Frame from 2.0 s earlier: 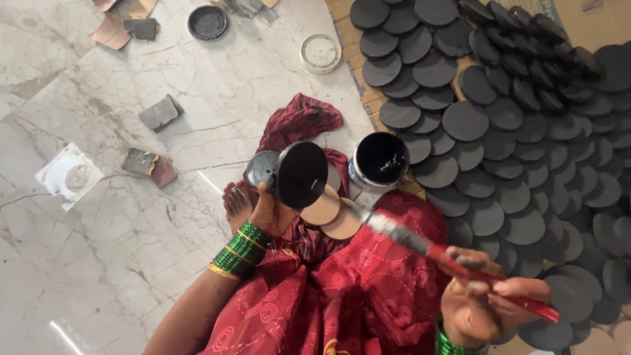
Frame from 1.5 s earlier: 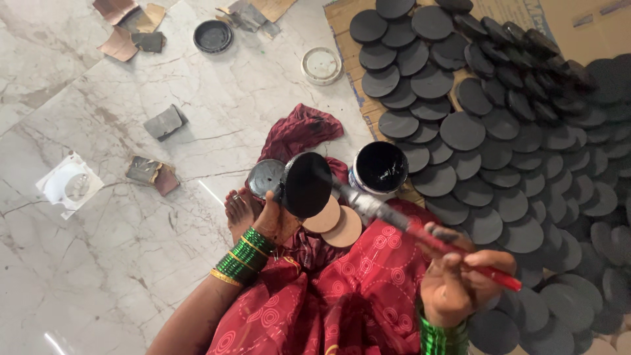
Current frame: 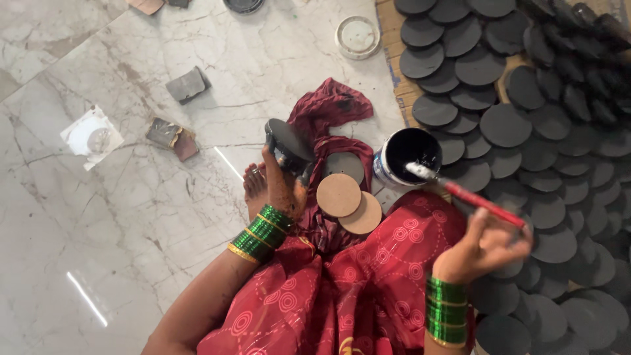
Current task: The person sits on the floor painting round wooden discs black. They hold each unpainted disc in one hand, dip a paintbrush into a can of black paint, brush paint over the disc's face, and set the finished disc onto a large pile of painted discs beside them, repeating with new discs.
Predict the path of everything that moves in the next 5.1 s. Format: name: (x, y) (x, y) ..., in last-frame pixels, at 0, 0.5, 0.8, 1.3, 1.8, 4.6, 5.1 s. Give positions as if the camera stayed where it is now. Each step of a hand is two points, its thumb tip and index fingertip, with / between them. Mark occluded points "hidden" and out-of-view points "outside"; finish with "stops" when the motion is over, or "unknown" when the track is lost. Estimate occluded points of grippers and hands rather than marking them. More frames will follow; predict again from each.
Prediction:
red-handled paintbrush: (463, 194) (452, 167) stops
black painted wooden disc: (290, 141) (291, 134) (296, 135) (294, 153) (291, 158) outside outside
left hand: (274, 156)/(289, 142) (301, 154)/(280, 126) (291, 129)/(296, 133) (288, 151)/(295, 150) (294, 164)/(286, 155) outside (411, 27)/outside
right hand: (477, 214)/(515, 221) (318, 229)/(320, 221) (322, 218)/(325, 213) (313, 212)/(313, 203) (299, 227)/(295, 213) unknown

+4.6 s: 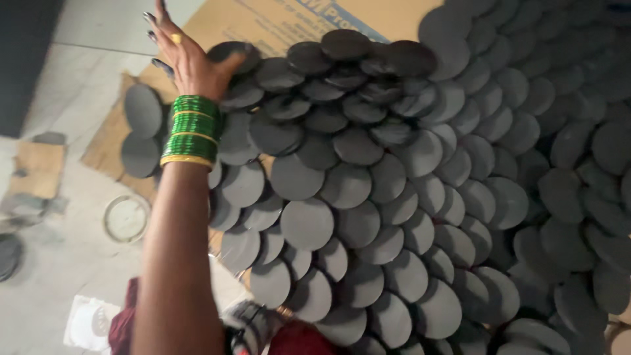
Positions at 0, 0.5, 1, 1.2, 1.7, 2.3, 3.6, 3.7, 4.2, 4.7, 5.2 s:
red-handled paintbrush: (240, 345) (240, 345) (240, 345) (240, 345) outside outside outside outside outside outside outside
left hand: (237, 58)/(156, 1) (11, 317)/outside outside/(218, 348) outside/(238, 338) outside/(179, 348) outside/(129, 347) outside outside outside outside outside

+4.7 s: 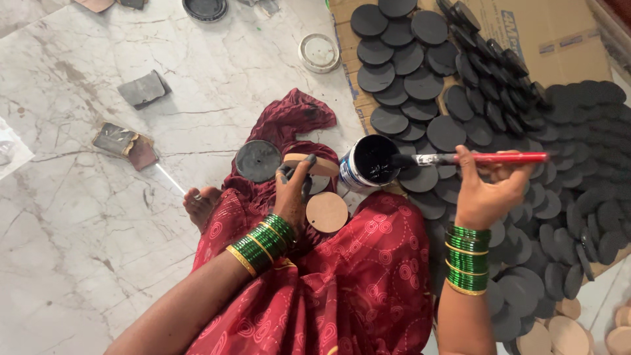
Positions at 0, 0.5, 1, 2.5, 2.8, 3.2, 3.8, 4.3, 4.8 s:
red-handled paintbrush: (469, 159) (481, 181) (432, 192) (394, 200) (394, 208) (395, 214) (392, 215) (384, 217) (395, 215)
round wooden disc: (311, 165) (299, 161) (298, 164) (269, 162) (264, 165) (256, 163) stops
left hand: (308, 161)/(302, 161) (291, 164)/(291, 156) (273, 158)/(292, 162) (230, 165)/(268, 159) (225, 165)/(263, 157) (213, 166)/(264, 160) (213, 162)/(264, 157) (218, 162)/(265, 157) (219, 162)/(266, 156)
right hand: (462, 150)/(510, 147) (494, 175)/(552, 188) (472, 193)/(479, 201) (422, 200)/(441, 208) (425, 212)/(444, 218) (418, 215)/(439, 221) stops

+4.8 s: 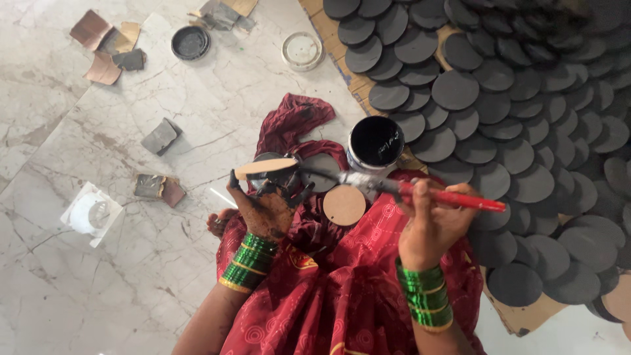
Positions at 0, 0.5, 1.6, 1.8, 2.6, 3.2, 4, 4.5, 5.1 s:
red-handled paintbrush: (399, 186) (452, 174) (462, 196) (474, 198) (460, 199) (464, 201) (443, 203) (456, 207) (469, 214)
round wooden disc: (266, 169) (276, 167) (332, 195) (329, 194) (324, 187) (321, 185) (313, 181) (315, 187) (324, 194)
left hand: (229, 176)/(271, 159) (238, 177)/(275, 157) (331, 229)/(317, 172) (330, 228)/(314, 174) (315, 206)/(311, 182) (319, 205)/(299, 182) (326, 211)/(280, 159) (332, 214)/(302, 152) (333, 226)/(306, 159)
right hand: (425, 185)/(454, 186) (491, 179)/(516, 183) (506, 180)/(534, 191) (518, 184)/(546, 195) (506, 188)/(542, 196) (501, 195)/(537, 204) (474, 201)/(516, 206) (468, 198)/(508, 207) (486, 207)/(527, 218)

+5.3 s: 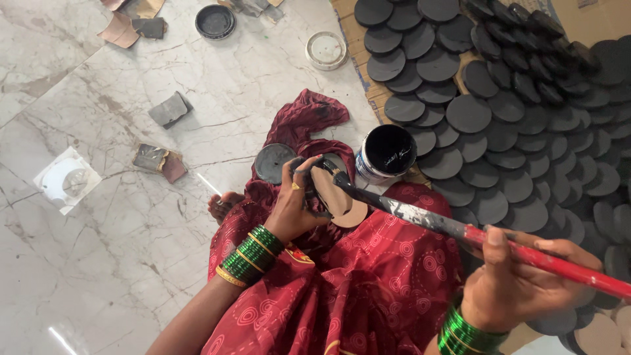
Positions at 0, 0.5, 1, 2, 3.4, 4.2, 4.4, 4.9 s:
red-handled paintbrush: (477, 236) (475, 235) (486, 239) (486, 243) (492, 250) (474, 242) (472, 238) (483, 253)
round wooden disc: (330, 190) (335, 192) (335, 191) (332, 186) (329, 186) (332, 185) (333, 186) (324, 175)
left hand: (331, 219)/(316, 155) (328, 215)/(328, 166) (328, 213)/(327, 164) (326, 210)/(319, 157) (331, 220)/(318, 153) (339, 223)/(319, 151) (335, 222)/(318, 152) (329, 212)/(305, 148)
right hand: (495, 234)/(541, 248) (491, 232)/(539, 245) (501, 233)/(549, 249) (490, 232)/(540, 244) (491, 238)/(540, 252) (485, 232)/(536, 247) (481, 229)/(535, 243) (484, 239)/(535, 251)

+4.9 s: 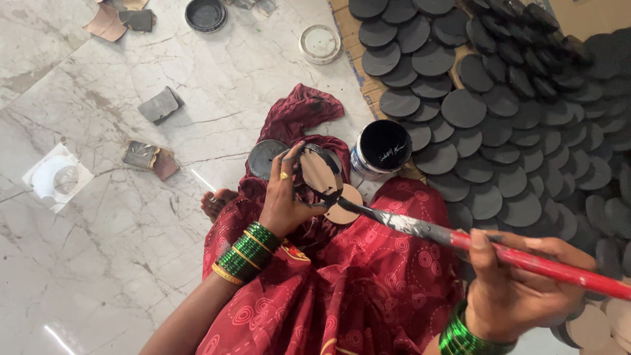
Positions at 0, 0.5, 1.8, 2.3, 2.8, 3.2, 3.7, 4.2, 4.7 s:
red-handled paintbrush: (479, 247) (462, 242) (497, 239) (414, 206) (453, 235) (417, 213) (454, 241) (419, 229) (414, 207)
round wooden disc: (320, 171) (319, 170) (311, 174) (309, 179) (305, 176) (309, 182) (300, 175) stops
left hand: (325, 208)/(301, 143) (326, 206)/(299, 143) (317, 201)/(302, 153) (293, 191)/(298, 172) (289, 185)/(303, 173) (293, 192)/(307, 177) (277, 183)/(296, 172) (261, 188)/(292, 170) (259, 187)/(290, 169)
right hand: (480, 232)/(530, 243) (468, 230)/(522, 241) (503, 235)/(549, 247) (438, 207)/(472, 210) (459, 229)/(495, 232) (436, 217)/(470, 216) (450, 236)/(489, 240) (425, 228)/(457, 228) (425, 211)/(455, 211)

